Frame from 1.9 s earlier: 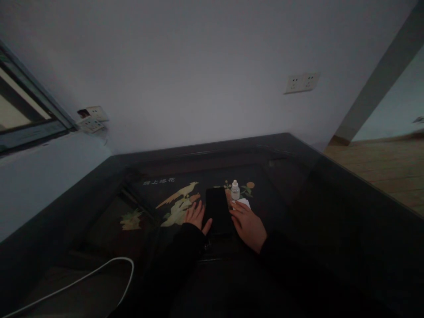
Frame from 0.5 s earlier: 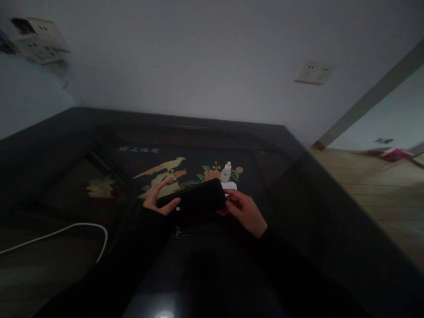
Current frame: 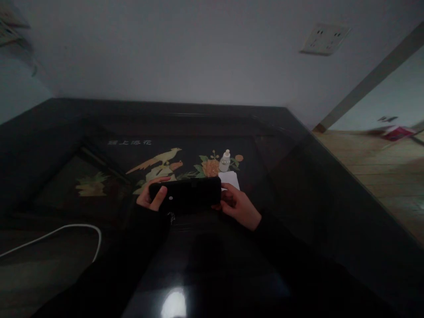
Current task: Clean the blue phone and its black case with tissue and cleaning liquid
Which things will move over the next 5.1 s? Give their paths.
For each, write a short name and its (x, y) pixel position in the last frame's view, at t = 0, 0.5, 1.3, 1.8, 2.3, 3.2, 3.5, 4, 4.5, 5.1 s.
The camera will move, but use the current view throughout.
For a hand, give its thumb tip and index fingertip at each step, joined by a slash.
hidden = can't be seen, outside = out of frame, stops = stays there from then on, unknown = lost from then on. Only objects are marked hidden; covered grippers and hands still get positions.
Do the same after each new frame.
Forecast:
blue phone: (186, 194) (186, 198) (185, 198) (183, 198) (187, 200) (187, 202) (187, 203) (186, 193) (196, 198) (199, 209)
black phone case: (185, 193) (186, 195) (185, 195) (183, 195) (187, 198) (186, 199) (186, 199) (185, 188) (193, 194) (191, 201)
left hand: (168, 186)/(168, 180) (166, 192)/(166, 181) (164, 188)/(164, 184) (162, 184)/(161, 182) (169, 186)/(167, 184) (169, 188)/(168, 185) (169, 188)/(168, 186) (164, 181)/(166, 179) (185, 211)/(190, 199) (189, 230)/(189, 214)
right hand: (221, 205)/(215, 188) (222, 208)/(215, 188) (220, 211)/(213, 189) (217, 213)/(211, 190) (222, 203)/(211, 191) (223, 205)/(212, 196) (222, 209)/(210, 198) (227, 188)/(220, 177) (224, 191)/(219, 174) (225, 193)/(224, 182)

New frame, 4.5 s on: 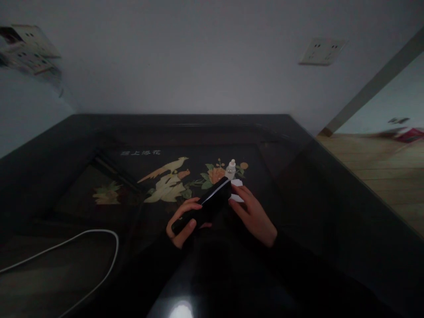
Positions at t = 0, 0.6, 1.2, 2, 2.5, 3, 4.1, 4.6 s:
blue phone: (204, 207) (207, 218) (209, 219) (212, 198) (205, 194) (204, 194) (218, 200) (218, 200)
black phone case: (201, 203) (200, 210) (196, 215) (184, 200) (180, 195) (181, 197) (180, 190) (180, 190)
left hand: (195, 220)/(199, 209) (199, 238)/(199, 222) (206, 259)/(203, 233) unknown
right hand: (230, 200)/(225, 183) (231, 203)/(230, 192) (204, 221)/(222, 180) (199, 199)/(209, 160) (192, 194)/(202, 165) (193, 192)/(205, 166) (230, 163)/(234, 162) (232, 162)/(231, 161)

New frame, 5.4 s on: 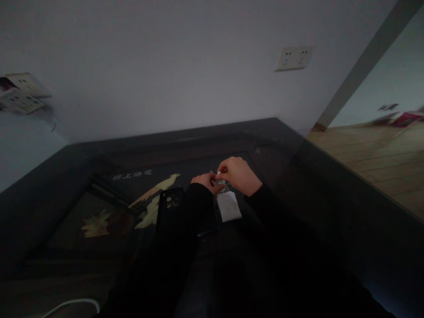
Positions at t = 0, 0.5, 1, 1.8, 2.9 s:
white dropper cap: (219, 173) (219, 172) (236, 180) (236, 162) (219, 176)
right hand: (218, 176)/(218, 175) (217, 172)/(218, 173) (237, 176)/(237, 176) (234, 162)/(234, 161) (214, 173)/(221, 172)

